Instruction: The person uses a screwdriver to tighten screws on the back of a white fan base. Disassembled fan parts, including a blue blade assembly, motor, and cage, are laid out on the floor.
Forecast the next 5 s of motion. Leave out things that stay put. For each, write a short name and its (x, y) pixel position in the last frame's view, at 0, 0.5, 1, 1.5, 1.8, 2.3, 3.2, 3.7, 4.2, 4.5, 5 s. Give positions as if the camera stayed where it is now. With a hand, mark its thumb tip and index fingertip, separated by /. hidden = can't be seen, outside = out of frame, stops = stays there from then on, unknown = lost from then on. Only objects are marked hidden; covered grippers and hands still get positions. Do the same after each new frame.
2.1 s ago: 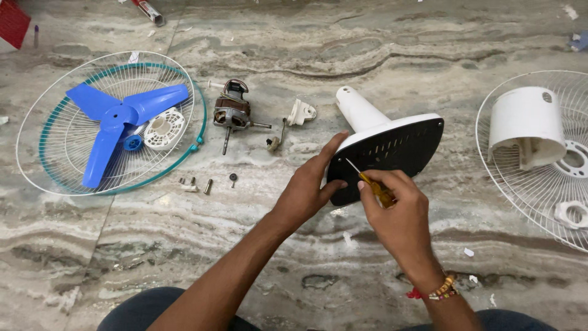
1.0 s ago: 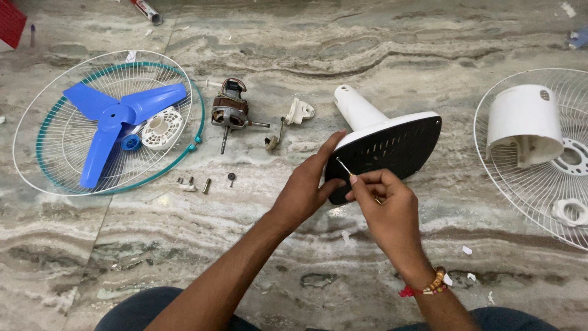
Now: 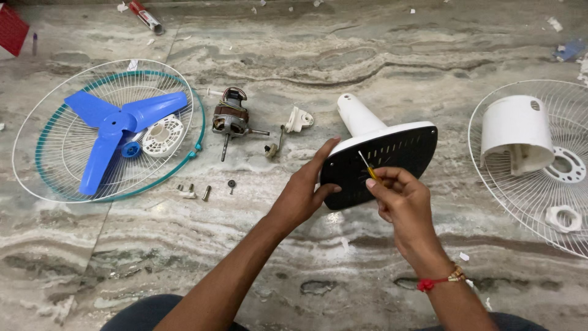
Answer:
yellow-handled screwdriver: (373, 175) (378, 161) (381, 164) (358, 181) (357, 181) (357, 181) (355, 182) (356, 190) (356, 183) stops
right hand: (370, 182)/(373, 176) (383, 165)/(380, 161) (380, 173)/(383, 161) (355, 186)/(358, 177) (355, 187)/(358, 177) (357, 187)/(358, 178) (354, 192)/(352, 188) (360, 184)/(344, 194) (351, 188)/(353, 174) (353, 191)/(355, 175) (357, 187)/(349, 191)

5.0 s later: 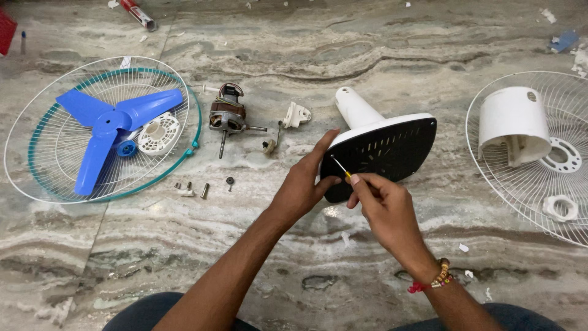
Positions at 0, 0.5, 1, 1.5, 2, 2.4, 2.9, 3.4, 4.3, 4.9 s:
right hand: (354, 183)/(346, 188) (354, 179)/(344, 183) (354, 180)/(345, 185) (354, 178)/(344, 182) (353, 182)/(355, 168) (354, 180)/(353, 179) (355, 176)/(346, 179) (352, 180)/(356, 168) (352, 177)/(353, 174) (351, 179)/(352, 175)

